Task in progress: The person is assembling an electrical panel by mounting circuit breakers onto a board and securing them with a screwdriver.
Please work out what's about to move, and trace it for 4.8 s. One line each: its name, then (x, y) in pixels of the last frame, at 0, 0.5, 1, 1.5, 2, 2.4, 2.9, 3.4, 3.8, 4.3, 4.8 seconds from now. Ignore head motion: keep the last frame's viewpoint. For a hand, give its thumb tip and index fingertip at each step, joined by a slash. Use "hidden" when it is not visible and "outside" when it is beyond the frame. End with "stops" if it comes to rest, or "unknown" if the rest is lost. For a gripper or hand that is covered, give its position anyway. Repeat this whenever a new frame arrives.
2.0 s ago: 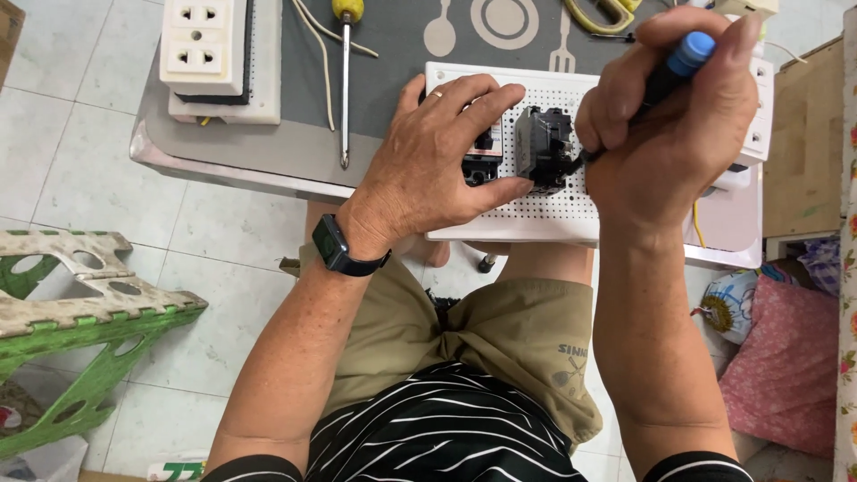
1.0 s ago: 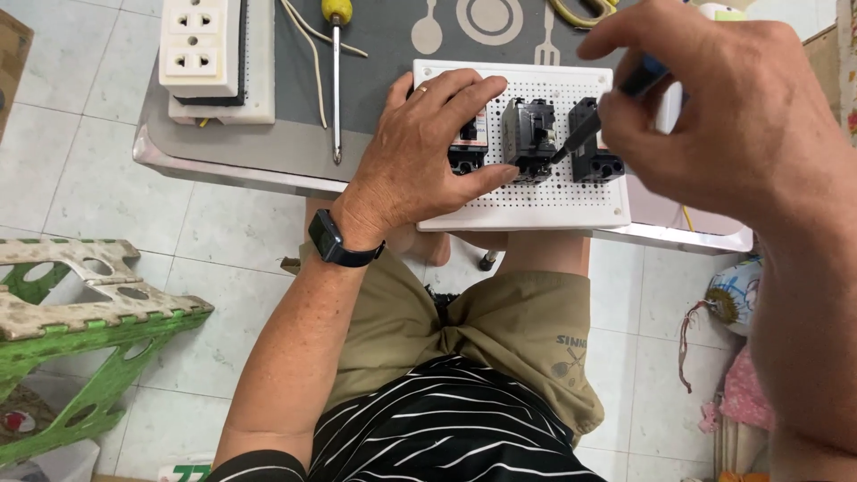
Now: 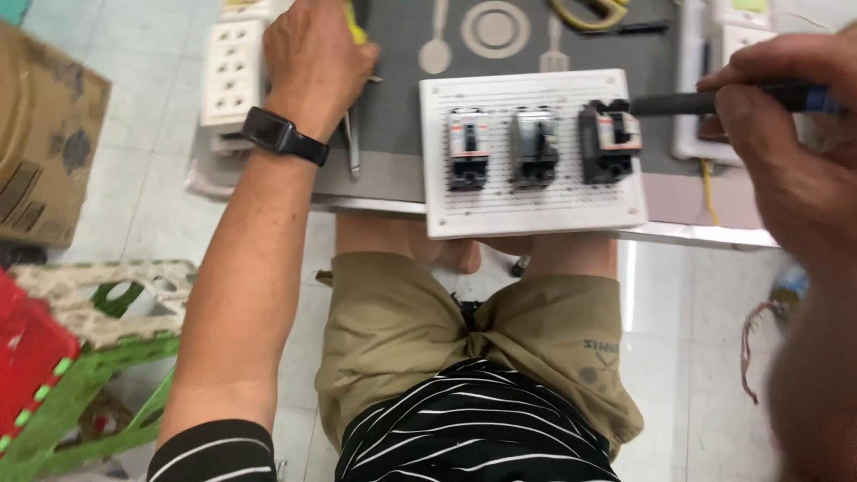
black precision screwdriver with blue cap: (730, 102) (684, 171) (669, 160) hidden hidden hidden hidden hidden hidden hidden hidden
left hand: (359, 46)/(341, 20) (357, 27)/outside (643, 9)/(658, 13) (655, 96)/(700, 60) (598, 131)/(602, 100) (593, 136)/(618, 87) (583, 142)/(617, 69) (586, 146)/(614, 64) (594, 144)/(604, 68) (598, 142)/(582, 144) (581, 157)/(584, 145)
right hand: (733, 83)/(735, 61) (687, 175)/(682, 175) (667, 168)/(669, 163) (654, 71)/(666, 54) (599, 102)/(599, 108) (604, 106)/(596, 109) (607, 108)/(594, 104) (587, 100)/(644, 156) (587, 124)/(624, 148) (580, 106)/(636, 153) (584, 146)/(587, 166)

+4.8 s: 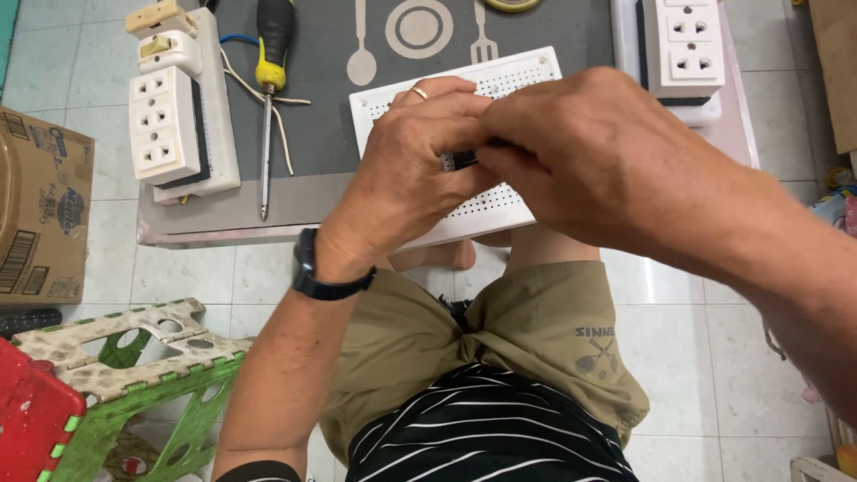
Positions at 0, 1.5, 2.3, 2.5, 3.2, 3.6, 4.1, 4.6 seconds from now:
black precision screwdriver with blue cap: hidden (727, 168) (593, 201) (594, 198) (592, 195) (552, 137) (510, 119) (496, 121)
small black screwdriver: hidden (489, 123) (480, 123) (476, 119) (428, 81) (373, 31) (342, 26) (283, 48)
left hand: (505, 158)/(506, 146) (546, 134)/(516, 162) (511, 140)/(433, 175) (510, 135)/(429, 172) (471, 91)/(394, 146) (377, 42)/(365, 58) (387, 75)/(369, 33) (380, 148)/(354, 103)
right hand: (499, 150)/(507, 169) (797, 219)/(796, 212) (644, 208)/(647, 201) (645, 207)/(650, 201) (646, 201)/(643, 198) (549, 120)/(548, 105) (516, 122)/(465, 75) (487, 144)/(446, 68)

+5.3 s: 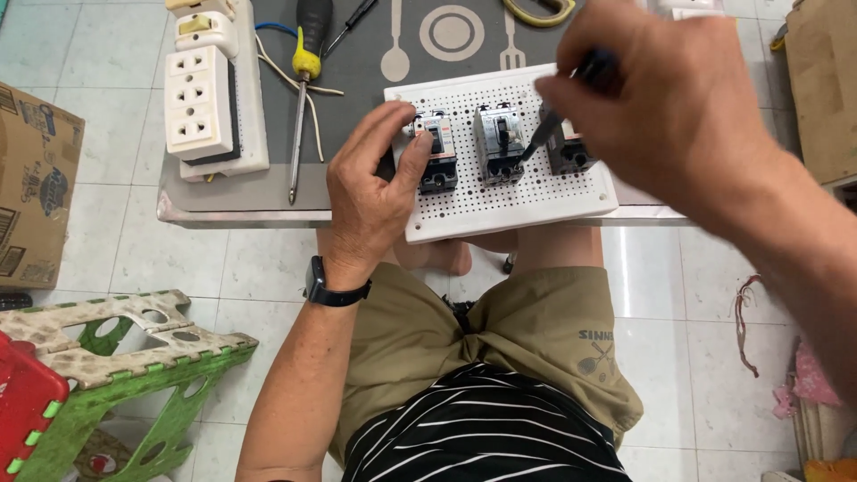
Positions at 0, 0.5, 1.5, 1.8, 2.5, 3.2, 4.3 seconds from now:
black precision screwdriver with blue cap: (556, 115) (548, 180) (601, 141) (577, 126) (555, 119) (548, 117) (534, 120)
left hand: (425, 140)/(413, 111) (424, 142)/(412, 110) (468, 171)/(424, 113) stops
right hand: (547, 80)/(573, 68) (543, 178)/(537, 195) (605, 121)/(631, 134) (588, 125)/(578, 88) (521, 141)/(530, 76) (540, 98)/(517, 55) (541, 114)/(549, 126)

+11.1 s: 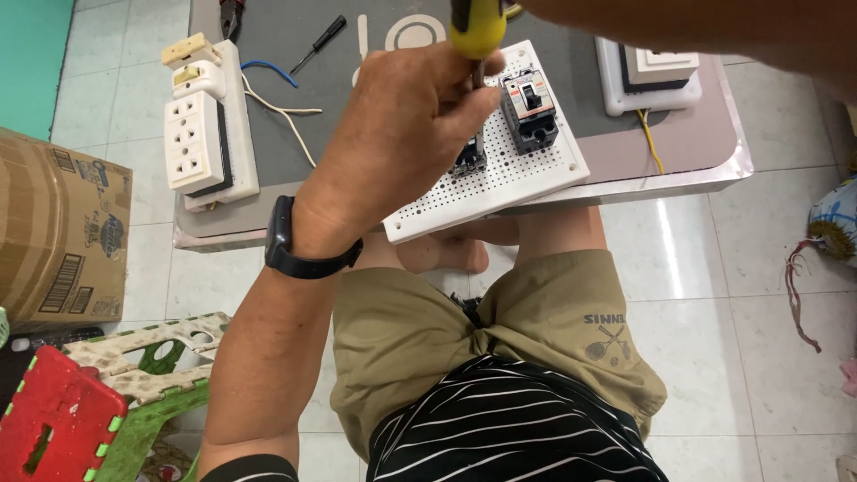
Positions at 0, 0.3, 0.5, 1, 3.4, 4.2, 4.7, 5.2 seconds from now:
black precision screwdriver with blue cap: hidden (719, 49) (627, 110) (570, 104) hidden hidden (591, 351) (586, 297)
white perforated board with three circuit breakers: (463, 142) (463, 142) (463, 142) (463, 142) (463, 142) (464, 137) (468, 145) (484, 142)
large yellow and black screwdriver: (478, 56) (460, 50) (458, 42) (460, 44) (296, 107) stops
left hand: (498, 85)/(478, 83) (499, 78)/(451, 103) (491, 69)/(451, 97) (499, 66)/(451, 100) (301, 120)/(283, 119) (425, 191)/(382, 109) (463, 184)/(446, 77) (490, 198)/(460, 139)

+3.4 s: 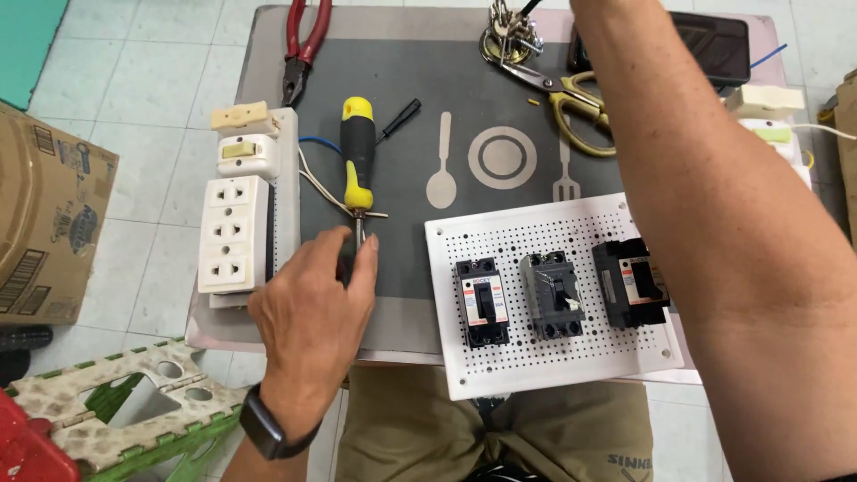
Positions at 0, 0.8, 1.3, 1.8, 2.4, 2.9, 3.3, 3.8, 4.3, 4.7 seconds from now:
black precision screwdriver with blue cap: hidden hidden outside outside outside (833, 459) (829, 464) hidden hidden hidden
white perforated board with three circuit breakers: (552, 295) (547, 294) (538, 286) (577, 320) (549, 311) (535, 312) (540, 311) (537, 309) (524, 314) (525, 299)
left hand: (368, 245)/(346, 239) (509, 377)/(488, 296) (542, 356)/(556, 253) (592, 416)/(610, 410) (545, 396)/(577, 361) (549, 382)/(572, 340) (557, 399)/(577, 350) (562, 398)/(577, 350) (526, 379)/(551, 288) (533, 364)/(561, 267)

